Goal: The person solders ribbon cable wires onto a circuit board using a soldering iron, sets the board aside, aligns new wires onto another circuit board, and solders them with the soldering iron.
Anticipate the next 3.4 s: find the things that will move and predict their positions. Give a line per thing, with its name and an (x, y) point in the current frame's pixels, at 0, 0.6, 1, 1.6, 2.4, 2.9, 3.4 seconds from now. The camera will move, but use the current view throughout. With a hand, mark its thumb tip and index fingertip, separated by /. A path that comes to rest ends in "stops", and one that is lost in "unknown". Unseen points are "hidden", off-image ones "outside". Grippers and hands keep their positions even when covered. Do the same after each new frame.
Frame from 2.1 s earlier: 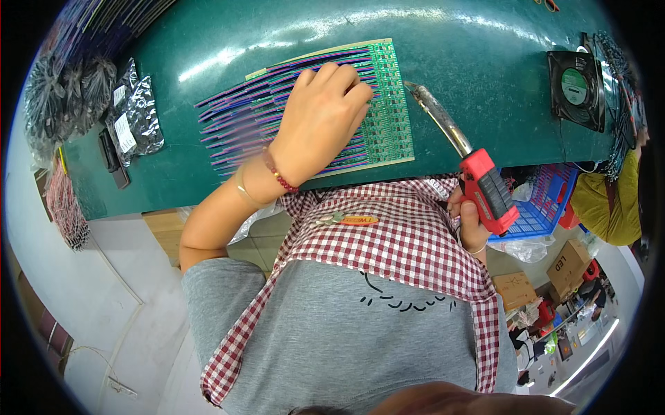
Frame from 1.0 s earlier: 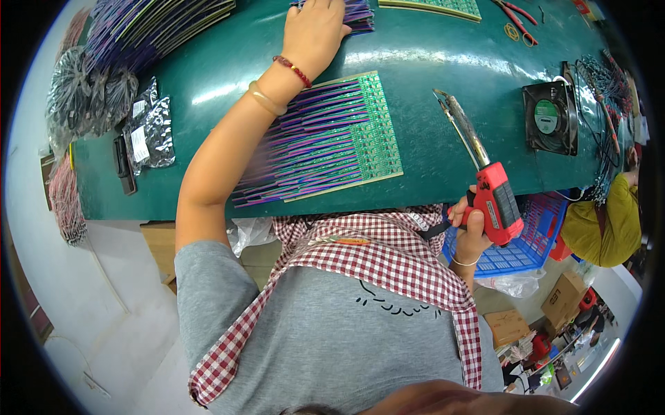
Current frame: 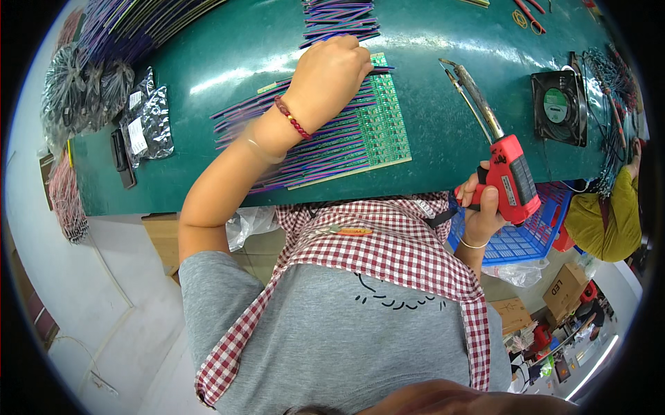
red soldering gun: (505, 151) (473, 164) (456, 165) (462, 169) (455, 175) (460, 172) (451, 173)
left hand: (366, 68)/(362, 65) (362, 111)/(361, 106) (365, 115)/(364, 113) stops
right hand: (491, 186)/(484, 160) (468, 200)/(461, 175) (448, 202)/(446, 179) (454, 206)/(445, 195) (441, 211)/(442, 201) (445, 210)/(444, 202) (439, 210)/(440, 201)

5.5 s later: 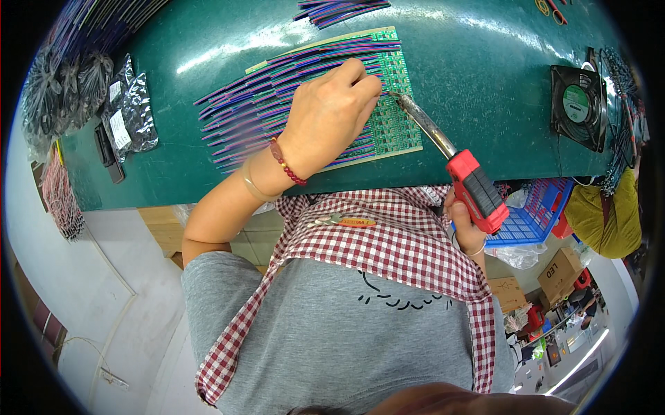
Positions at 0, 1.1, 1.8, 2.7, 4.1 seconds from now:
red soldering gun: (460, 164) (472, 165) (469, 168) (493, 162) (496, 165)
small bunch of purple ribbon wires: (359, 47) (359, 47) (359, 47) (366, 44) (373, 82)
right hand: (445, 203)/(446, 192) (456, 203)/(454, 194) (452, 208)/(451, 196) (478, 203)/(475, 175) (481, 205)/(478, 175)

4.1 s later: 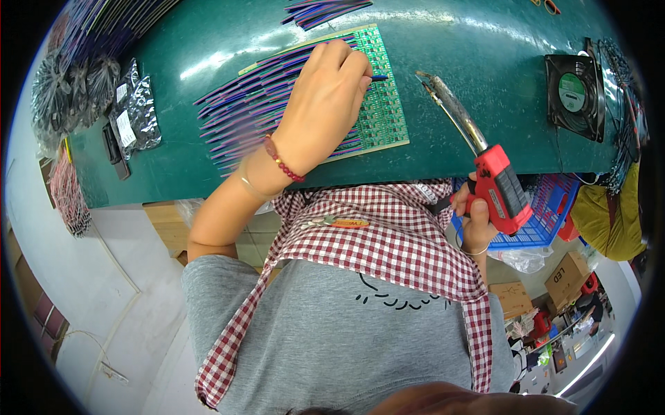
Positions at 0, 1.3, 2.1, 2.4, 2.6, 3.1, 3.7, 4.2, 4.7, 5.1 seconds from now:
red soldering gun: (489, 160) (469, 164) (454, 160) (463, 163) (456, 163) (462, 163) (464, 166) (462, 167) (464, 165) (460, 169)
left hand: (365, 78)/(365, 70) (364, 100)/(361, 98) stops
right hand: (474, 201)/(472, 171) (450, 203)/(446, 191) (445, 200)/(445, 181) (448, 202)/(448, 186) (446, 203)/(451, 174) (444, 204)/(444, 192) (447, 206)/(445, 196) (445, 206)/(445, 197) (445, 205)/(447, 194) (444, 207)/(444, 198)

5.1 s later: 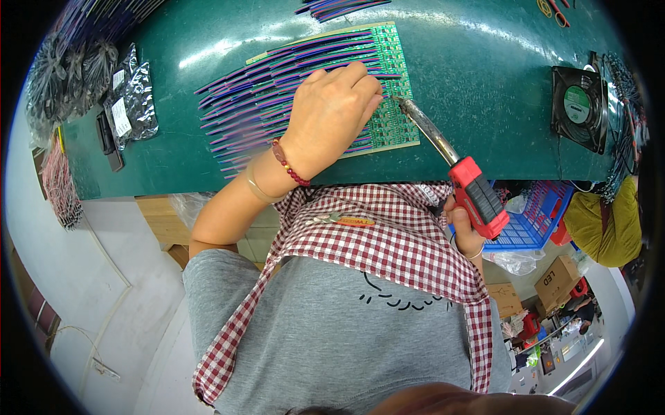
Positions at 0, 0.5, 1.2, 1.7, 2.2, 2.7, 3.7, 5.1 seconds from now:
red soldering gun: (463, 171) (467, 172) (487, 169) (613, 230) (606, 170) (574, 188) (468, 171) (459, 174)
left hand: (377, 99)/(373, 94) (378, 99)/(374, 96) (375, 98)/(371, 95) (363, 100)/(360, 96) (358, 78)/(353, 77) (376, 95)/(372, 91) (379, 104)/(374, 103) (380, 106)/(375, 103)
right hand: (447, 209)/(446, 199) (450, 209)/(448, 200) (471, 209)/(468, 184) (593, 246)/(597, 215) (598, 176)/(591, 166) (551, 220)/(552, 185) (451, 206)/(446, 198) (445, 209)/(444, 196)

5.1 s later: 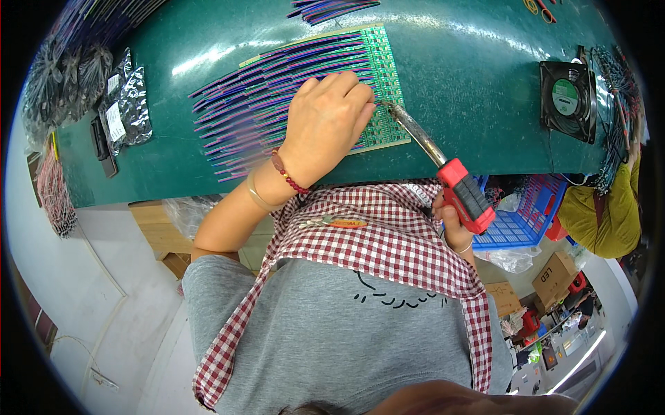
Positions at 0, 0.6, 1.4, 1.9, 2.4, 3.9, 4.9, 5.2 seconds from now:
red soldering gun: (450, 172) (450, 175) (462, 179) (446, 178) (448, 178) (502, 172) (497, 170) (481, 174)
small bunch of purple ribbon wires: hidden hidden hidden hidden hidden (356, 15) (370, 78) (371, 81)
left hand: (370, 107)/(365, 103) (369, 106)/(365, 104) (368, 106)/(364, 107) (367, 107)/(364, 107) (367, 108)/(363, 107) (356, 22)/(352, 18) (371, 76)/(366, 71) (367, 91)/(368, 86)
right hand: (438, 207)/(437, 195) (435, 207)/(435, 201) (444, 212)/(441, 204) (430, 208)/(431, 202) (432, 212)/(432, 204) (485, 208)/(482, 172) (482, 208)/(477, 173) (469, 214)/(463, 184)

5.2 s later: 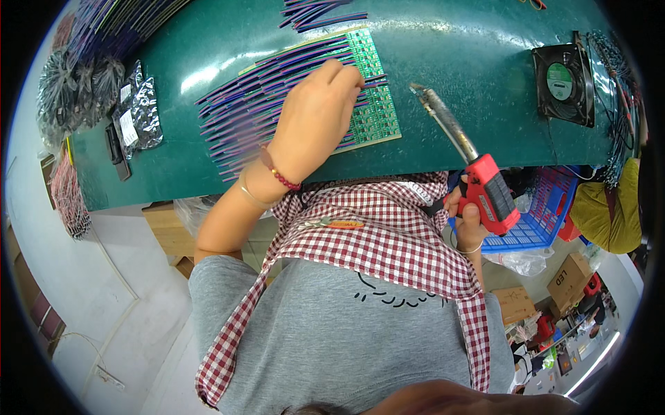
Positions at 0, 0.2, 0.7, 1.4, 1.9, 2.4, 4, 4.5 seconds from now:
red soldering gun: (480, 168) (464, 172) (458, 172) (460, 172) (453, 174) (455, 177) (486, 170) (476, 175)
left hand: (358, 91)/(358, 86) (360, 113)/(359, 109) (363, 115)/(359, 111) unknown
right hand: (468, 209)/(463, 180) (453, 210)/(448, 191) (448, 207)/(442, 194) (448, 207)/(441, 200) (441, 208)/(439, 201) (441, 211)/(439, 203) (469, 209)/(464, 180) (463, 212)/(458, 187)

